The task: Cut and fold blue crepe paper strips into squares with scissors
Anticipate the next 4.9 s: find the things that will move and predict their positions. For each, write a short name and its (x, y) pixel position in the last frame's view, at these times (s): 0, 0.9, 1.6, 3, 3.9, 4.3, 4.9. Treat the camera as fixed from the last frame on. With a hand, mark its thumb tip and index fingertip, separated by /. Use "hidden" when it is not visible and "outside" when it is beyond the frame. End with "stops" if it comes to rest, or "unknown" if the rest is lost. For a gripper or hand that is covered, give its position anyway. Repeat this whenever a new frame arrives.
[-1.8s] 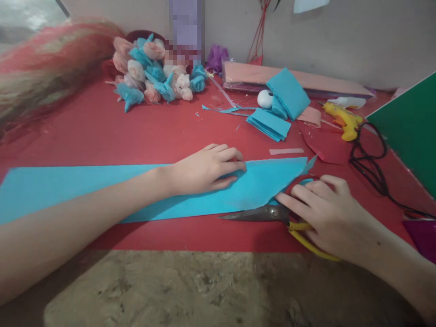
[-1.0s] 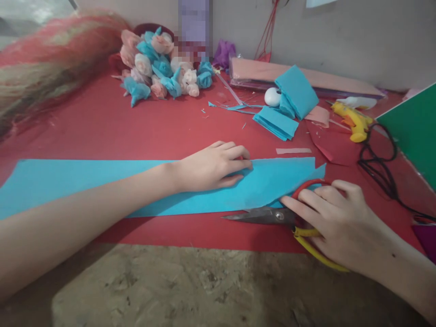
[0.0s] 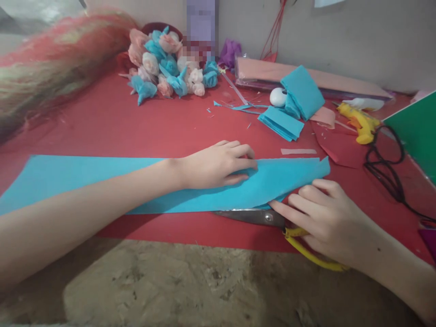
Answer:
scissors with red and yellow handles: (279, 220) (321, 223) (326, 227) (313, 244) (301, 233) (290, 215) (286, 209)
long blue crepe paper strip: (177, 189) (218, 188) (217, 187) (215, 201) (218, 198) (192, 183) (182, 183)
left hand: (246, 177)/(256, 169) (249, 183)/(266, 155) (248, 176)/(258, 170) (300, 171)/(316, 177) (249, 176)/(262, 182) (226, 196)/(250, 185) (225, 196)/(245, 181)
right hand: (294, 213)/(272, 206) (344, 221)/(309, 211) (344, 231)/(311, 199) (337, 242)/(304, 221) (318, 231)/(290, 210) (301, 215)/(282, 195) (303, 207)/(281, 192)

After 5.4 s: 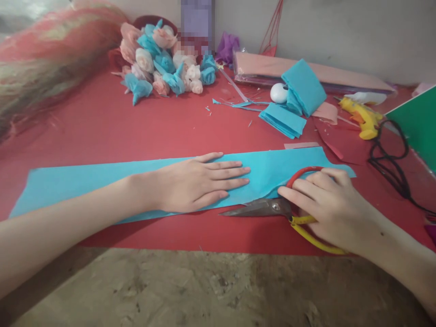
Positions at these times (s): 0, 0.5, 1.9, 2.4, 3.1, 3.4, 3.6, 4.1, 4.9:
scissors with red and yellow handles: (285, 209) (287, 210) (264, 216) (268, 222) (308, 226) (313, 228) (315, 226) (291, 219) (292, 217)
long blue crepe paper strip: (187, 185) (189, 185) (187, 185) (188, 185) (228, 189) stops
left hand: (227, 197)/(248, 183) (225, 195)/(248, 183) (223, 199)/(248, 184) (222, 196)/(248, 184) (220, 197)/(246, 191) (226, 204)/(249, 194) (226, 204)/(250, 195) unknown
right hand: (306, 200)/(281, 194) (304, 208)/(283, 194) (278, 211)/(261, 203) (283, 216)/(262, 205) (322, 219)/(295, 210) (326, 226)/(301, 208) (325, 227)/(305, 206) (307, 218)/(285, 202) (306, 215)/(287, 202)

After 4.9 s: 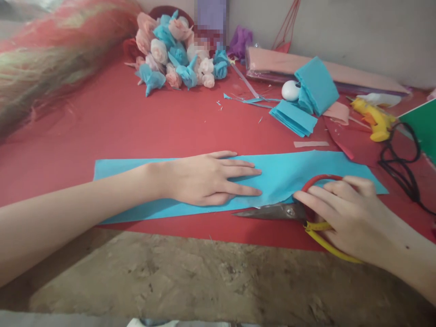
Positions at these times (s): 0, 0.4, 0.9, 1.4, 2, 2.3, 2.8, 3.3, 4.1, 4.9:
scissors with red and yellow handles: (300, 213) (302, 210) (304, 212) (305, 216) (296, 218) (295, 220) (283, 216) (282, 220) (268, 222) (305, 225)
long blue crepe paper strip: (240, 183) (241, 182) (240, 182) (240, 183) (240, 183) (240, 182) (241, 182) (241, 183) (242, 183) (278, 187)
right hand: (314, 211)/(295, 198) (319, 207)/(297, 197) (322, 201)/(302, 201) (315, 215)/(300, 199) (315, 207)/(294, 205) (309, 215)/(288, 200) (303, 209)/(278, 203) (295, 217)/(276, 200) (284, 213)/(259, 203) (321, 220)/(287, 205)

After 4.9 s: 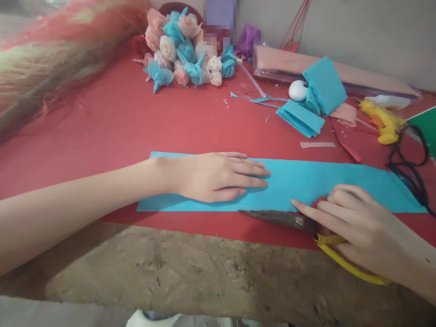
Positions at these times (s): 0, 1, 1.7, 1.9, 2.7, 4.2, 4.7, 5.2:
scissors with red and yellow handles: (310, 225) (298, 222) (292, 221) (280, 219) (277, 225) (252, 220) (254, 225) (284, 231)
long blue crepe paper strip: (285, 186) (283, 186) (282, 185) (281, 185) (280, 184) (278, 180) (279, 180) (303, 184)
right hand: (327, 220)/(292, 204) (317, 212)/(286, 200) (303, 217)/(285, 202) (296, 214)/(276, 201) (294, 226)/(273, 206) (267, 212)/(253, 208) (267, 217)/(242, 202) (303, 227)/(267, 207)

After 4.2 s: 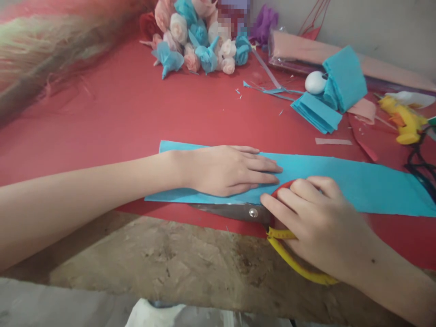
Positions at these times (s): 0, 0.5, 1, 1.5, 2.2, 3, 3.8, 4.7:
scissors with red and yellow handles: (264, 216) (266, 221) (297, 229) (307, 233) (291, 231) (273, 225) (266, 227) (254, 230)
long blue crepe paper strip: (294, 176) (295, 175) (324, 180) (332, 181) (331, 184) (330, 181) (327, 183) hidden
left hand: (256, 188)/(277, 187) (259, 186)/(279, 182) (258, 186)/(277, 183) (242, 199)/(263, 188) stops
right hand: (281, 209)/(265, 203) (280, 214)/(253, 197) (316, 225)/(279, 204) (322, 233)/(290, 203) (310, 225)/(284, 209) (290, 228)/(270, 204) (283, 228)/(262, 207) (271, 228)/(251, 206)

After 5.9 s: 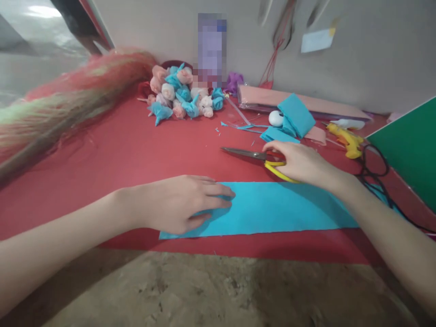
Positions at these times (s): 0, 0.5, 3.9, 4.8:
scissors with red and yellow handles: (267, 159) (245, 147) stops
long blue crepe paper strip: (283, 207) (266, 213) (241, 210) (269, 208)
left hand: (209, 214)/(232, 212) (200, 197)/(211, 184) (200, 187)/(212, 190) (215, 195)/(212, 203)
right hand: (269, 163)/(263, 152) (274, 176)/(259, 163) (343, 185)/(343, 185) (321, 217)/(297, 193)

